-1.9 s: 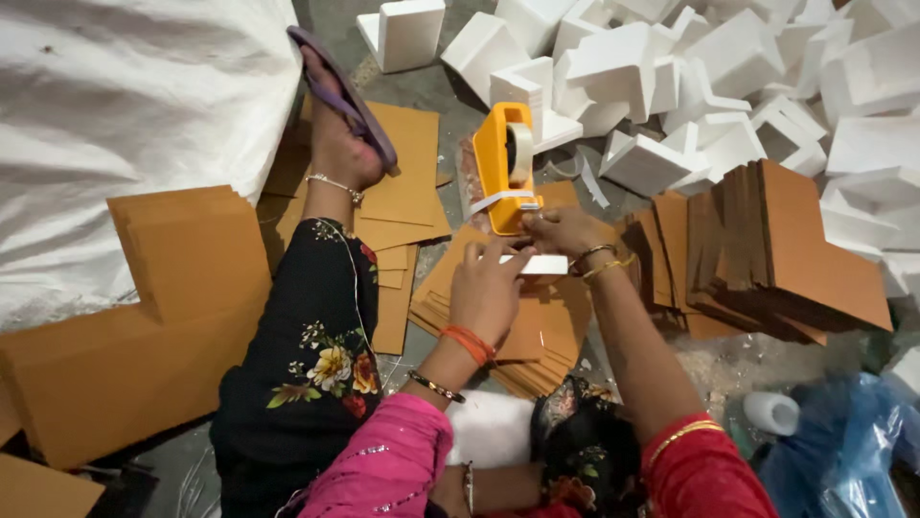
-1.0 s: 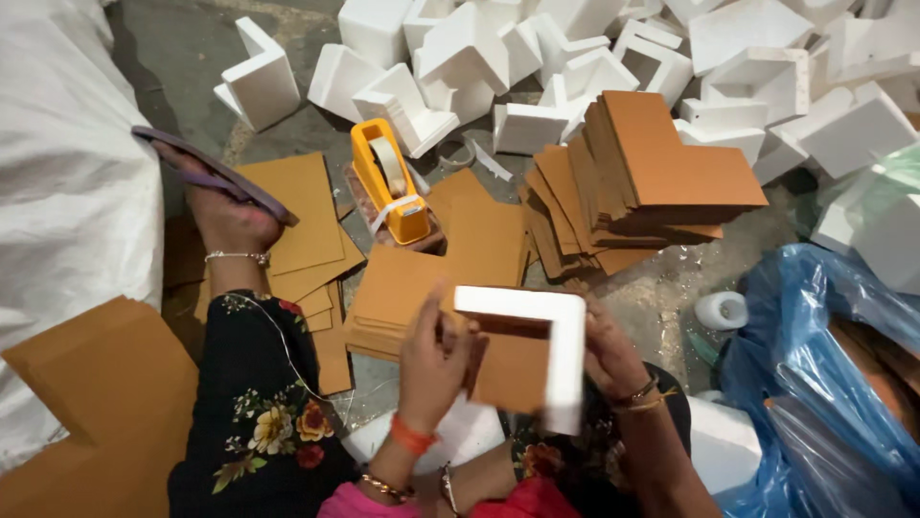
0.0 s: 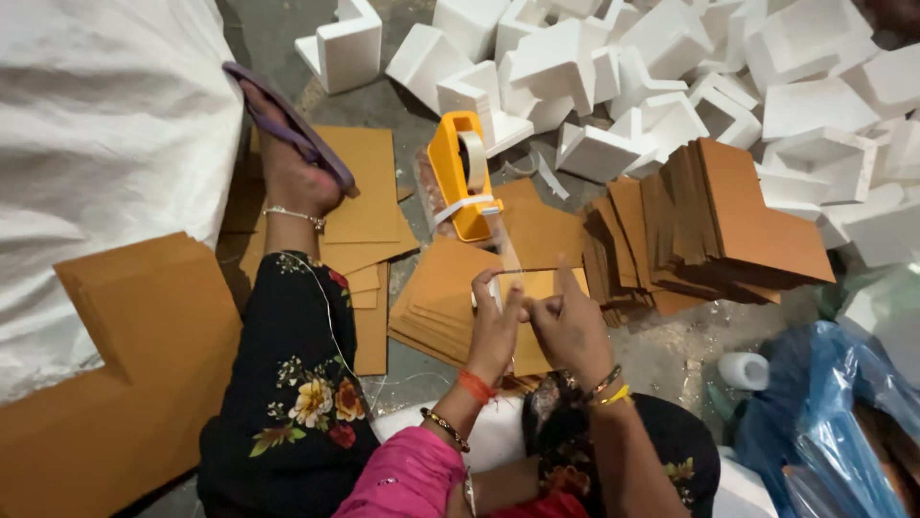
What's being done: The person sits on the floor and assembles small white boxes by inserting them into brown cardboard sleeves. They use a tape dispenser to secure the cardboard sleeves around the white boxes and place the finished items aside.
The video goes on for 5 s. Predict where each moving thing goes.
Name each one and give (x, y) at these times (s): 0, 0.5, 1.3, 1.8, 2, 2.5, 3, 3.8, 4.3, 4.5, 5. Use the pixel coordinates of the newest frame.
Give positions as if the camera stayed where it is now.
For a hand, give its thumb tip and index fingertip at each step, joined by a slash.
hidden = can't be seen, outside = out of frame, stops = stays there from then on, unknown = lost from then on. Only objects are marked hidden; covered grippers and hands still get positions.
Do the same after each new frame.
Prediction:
white foam corner with brown cardboard sleeve: (535, 317) (532, 319) (576, 356) (637, 459) hidden hidden hidden hidden hidden hidden hidden
white foam corner piece: (482, 107) (482, 107) (482, 107) (482, 107) (482, 107) (468, 102) (581, 283) (553, 322) (537, 329) (543, 325) (518, 329)
orange-brown L-shaped cardboard sheet: (753, 223) (753, 223) (753, 223) (753, 223) (753, 223) (753, 223) (753, 223) (753, 223) (753, 223) (753, 223) (700, 281)
left hand: (517, 292)/(499, 276) (534, 298)/(507, 269) (581, 397)/(576, 339) (534, 481)/(572, 419) (454, 310)/(448, 292) (444, 316)/(441, 290) (449, 320)/(449, 293) (446, 335)/(440, 300) (522, 316)/(496, 282) (520, 316)/(515, 267) (497, 318)/(491, 270)
right hand: (530, 300)/(552, 277) (527, 254)/(542, 267) (586, 325)/(573, 274) (629, 304)/(610, 295) (818, 33)/(782, 39) (458, 109)/(467, 112) (546, 335)/(565, 296) (586, 311)/(583, 269) (557, 311)/(540, 272) (639, 290)/(661, 240) (663, 355)/(669, 324)

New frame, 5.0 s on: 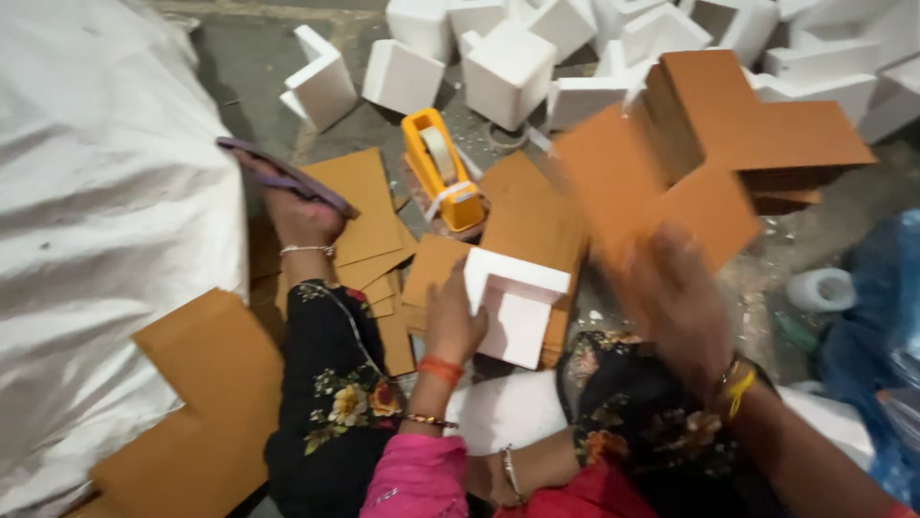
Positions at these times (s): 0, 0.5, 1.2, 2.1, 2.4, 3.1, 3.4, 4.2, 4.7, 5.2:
white foam corner piece: (513, 305) (501, 279) (511, 306) (461, 262) (459, 257) (461, 263) (480, 286) (475, 274) (442, 272) (448, 277)
orange-brown L-shaped cardboard sheet: (650, 209) (523, 321) (516, 357) (502, 308) (503, 308) (502, 313) (505, 327) (499, 332) (499, 317) (509, 316)
tan L-shaped cardboard sheet: (510, 237) (510, 237) (542, 253) (448, 255) (447, 256) (446, 261) (466, 264) (474, 259) (448, 263) (458, 260)
left hand: (487, 300)/(468, 257) (485, 279)/(479, 250) (472, 334)/(451, 280) (472, 279)/(463, 255) (467, 277)/(457, 254) (458, 299)/(458, 258) (466, 312)/(480, 275) (484, 289)/(463, 255) stops
right hand: (638, 295)/(620, 264) (550, 359)/(506, 318) (598, 253)/(582, 247) (464, 184)/(472, 195) (508, 265)/(524, 276) (469, 232)/(484, 243) (508, 266)/(509, 271) (526, 285)/(519, 263) (499, 226)/(516, 245) (489, 234)/(482, 232)

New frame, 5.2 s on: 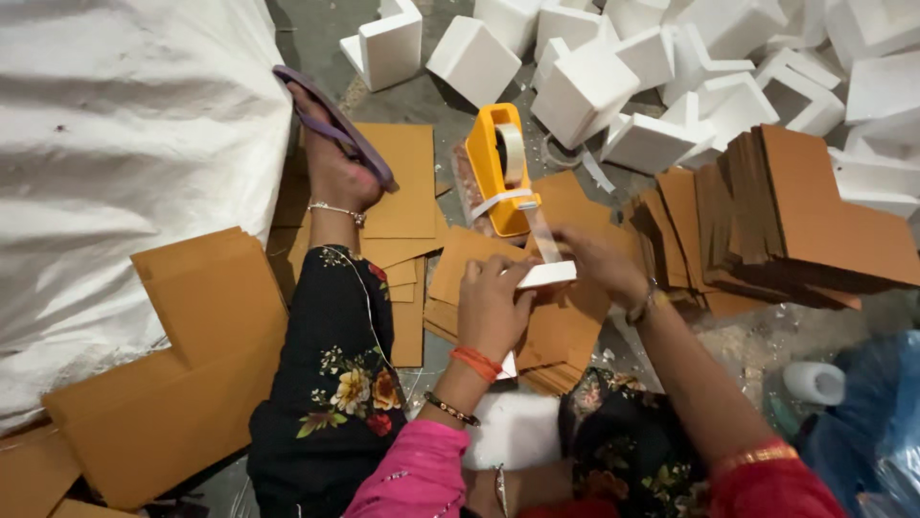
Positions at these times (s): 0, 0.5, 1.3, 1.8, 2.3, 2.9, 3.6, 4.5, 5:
white foam corner piece: (535, 279) (545, 298) (527, 279) (522, 260) (530, 269) (532, 264) (538, 267) (569, 350) (593, 352)
orange-brown L-shaped cardboard sheet: (546, 328) (545, 342) (533, 335) (528, 316) (530, 330) (533, 319) (541, 330) hidden hidden
tan L-shaped cardboard sheet: (515, 259) (531, 277) (524, 254) hidden hidden hidden hidden (569, 332) (596, 332)
left hand: (531, 292)/(531, 261) (533, 312)/(550, 288) (530, 288)/(517, 248) (531, 271)/(520, 247) (533, 281)/(525, 255) (526, 280)/(531, 247) (521, 281)/(535, 246) (575, 407)/(607, 398) (594, 404)/(641, 401)
right hand: (552, 241)/(537, 236) (547, 272)/(545, 270) (545, 294)/(545, 257) (570, 246)/(567, 265) (550, 291)/(549, 246) (525, 218)/(525, 227) (535, 224)/(549, 217) (585, 316)/(602, 275) (620, 293)/(597, 269)

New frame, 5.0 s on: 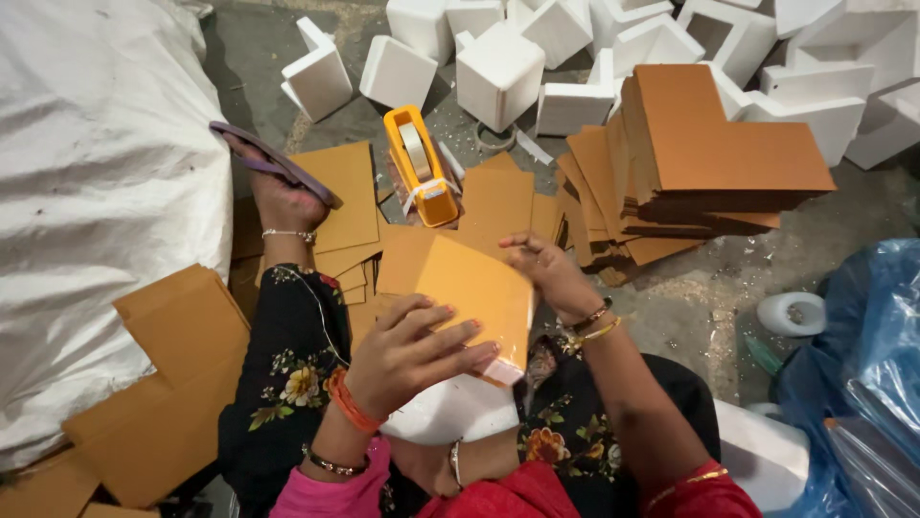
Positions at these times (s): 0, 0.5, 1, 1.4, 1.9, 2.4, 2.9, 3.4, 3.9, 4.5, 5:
white foam corner piece: (477, 314) (452, 289) (461, 298) (468, 290) (468, 288) (488, 305) (493, 313) (585, 430) hidden hidden hidden
white foam corner piece: (578, 105) (578, 105) (578, 105) (578, 105) (578, 105) (578, 105) (578, 105) (578, 105) (570, 114) (560, 101) (492, 285)
tan L-shaped cardboard sheet: (477, 295) (478, 302) (466, 294) (470, 288) (471, 286) (491, 302) (513, 327) (591, 431) hidden hidden hidden
tan L-shaped cardboard sheet: (486, 227) (486, 227) (486, 227) (486, 227) (486, 227) (486, 227) (486, 227) (486, 227) (486, 227) (463, 269) (485, 223)
left hand: (462, 356)/(491, 345) (452, 297)/(424, 239) (423, 268)/(421, 255) (450, 263)/(427, 247) (466, 269)/(434, 243) (474, 278)/(446, 250) (493, 343)/(473, 276) (440, 468)/(457, 434) (426, 292)/(405, 267) (399, 294)/(381, 258) (393, 288)/(373, 244)
right hand: (510, 257)/(498, 241) (512, 268)/(505, 250) (440, 170)/(451, 170) (453, 271)/(479, 232) (445, 206)/(464, 220) (462, 224)/(484, 214) (528, 227)/(508, 222) (565, 379)/(561, 382) (558, 86)/(554, 87) (566, 122)/(548, 85) (503, 267)/(519, 241)

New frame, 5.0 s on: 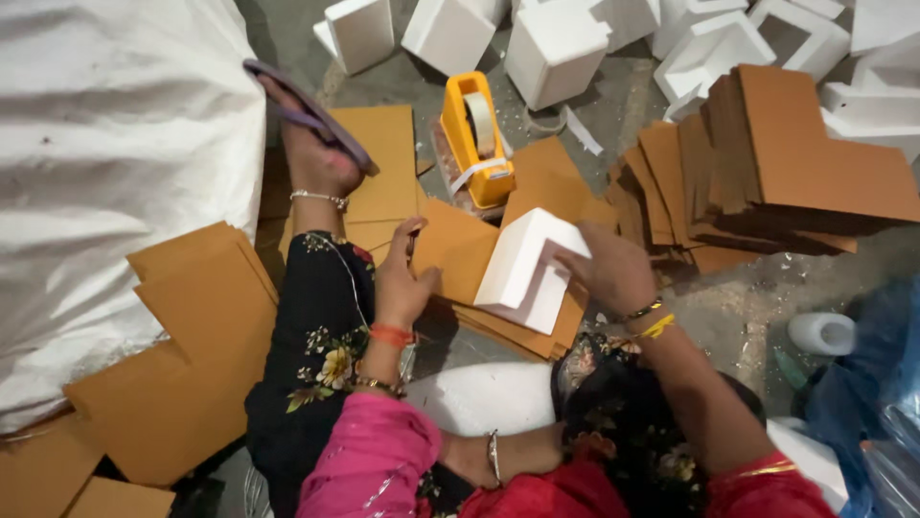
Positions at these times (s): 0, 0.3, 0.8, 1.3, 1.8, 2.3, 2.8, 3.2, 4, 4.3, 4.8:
white foam corner piece: (529, 268) (512, 266) (515, 259) (516, 257) (535, 257) (510, 287) (533, 277) (501, 251) (497, 241) (496, 236) (523, 271)
orange-brown L-shaped cardboard sheet: (812, 158) (812, 158) (806, 145) (534, 326) (536, 300) (516, 336) (531, 324) (507, 297) (510, 286) (510, 280) (532, 305)
tan L-shaped cardboard sheet: (496, 242) (496, 242) (496, 242) (496, 242) (496, 242) (564, 230) (521, 228) (482, 220) (465, 223) (464, 217) (505, 239)
left hand: (439, 266)/(422, 216) (502, 246)/(495, 220) (497, 258)/(494, 212) (509, 250)/(502, 219) (523, 270)/(512, 231) (482, 298)/(475, 252) (504, 298)/(474, 248) (469, 267)/(474, 230) (469, 257)/(476, 218) (472, 256)/(477, 214) (495, 291)/(514, 254)
right hand: (559, 254)/(577, 227) (533, 247)/(525, 222) (708, 210)/(757, 152) (573, 385)/(542, 354) (521, 373)/(510, 330) (674, 244)/(661, 224) (574, 263)/(570, 272) (549, 210)/(530, 223) (519, 242)/(529, 213) (506, 182)/(524, 199) (547, 242)/(542, 223)

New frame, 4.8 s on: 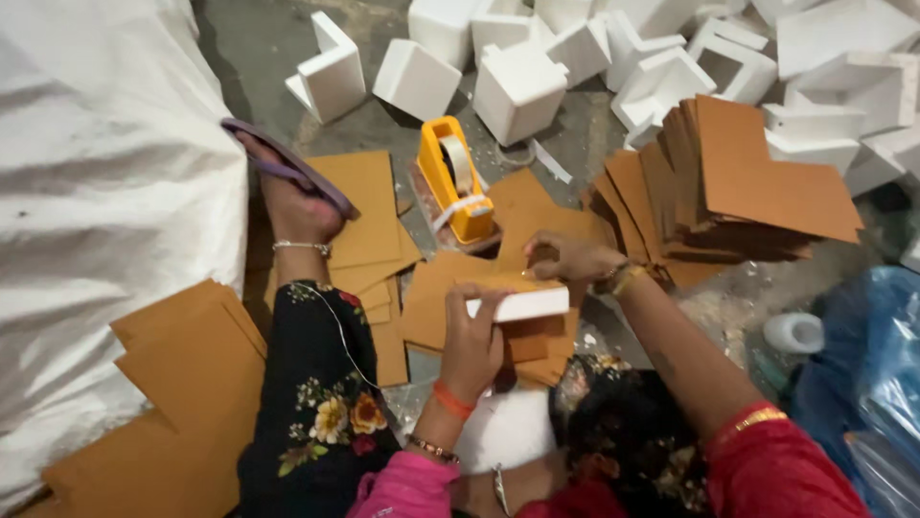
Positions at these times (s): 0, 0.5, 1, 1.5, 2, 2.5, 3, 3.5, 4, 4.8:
white foam corner piece: (515, 307) (504, 277) (489, 274) (495, 274) (488, 268) (537, 333) (483, 319) (488, 293) (500, 278) (521, 299)
orange-brown L-shaped cardboard sheet: (526, 341) (523, 299) (508, 317) (509, 327) (508, 321) (507, 338) (506, 356) (499, 347) (509, 342) (517, 351)
tan L-shaped cardboard sheet: (496, 278) (468, 270) (461, 256) (487, 275) (511, 294) (534, 311) (483, 288) hidden hidden hidden
left hand: (490, 329)/(506, 292) (433, 304)/(445, 278) (494, 281)/(488, 258) (494, 285)/(485, 257) (484, 283)/(484, 255) (530, 357)/(558, 343) (490, 315)/(464, 272) (502, 303)/(492, 278) (494, 292)/(494, 267) (507, 297)/(514, 286)
right hand: (535, 276)/(529, 257) (557, 279)/(560, 246) (476, 193)/(480, 201) (513, 290)/(526, 264) (488, 232)/(489, 235) (561, 285)/(555, 279) (533, 312)/(527, 286) (487, 195)/(491, 203) (505, 296)/(517, 256) (513, 254)/(520, 259)

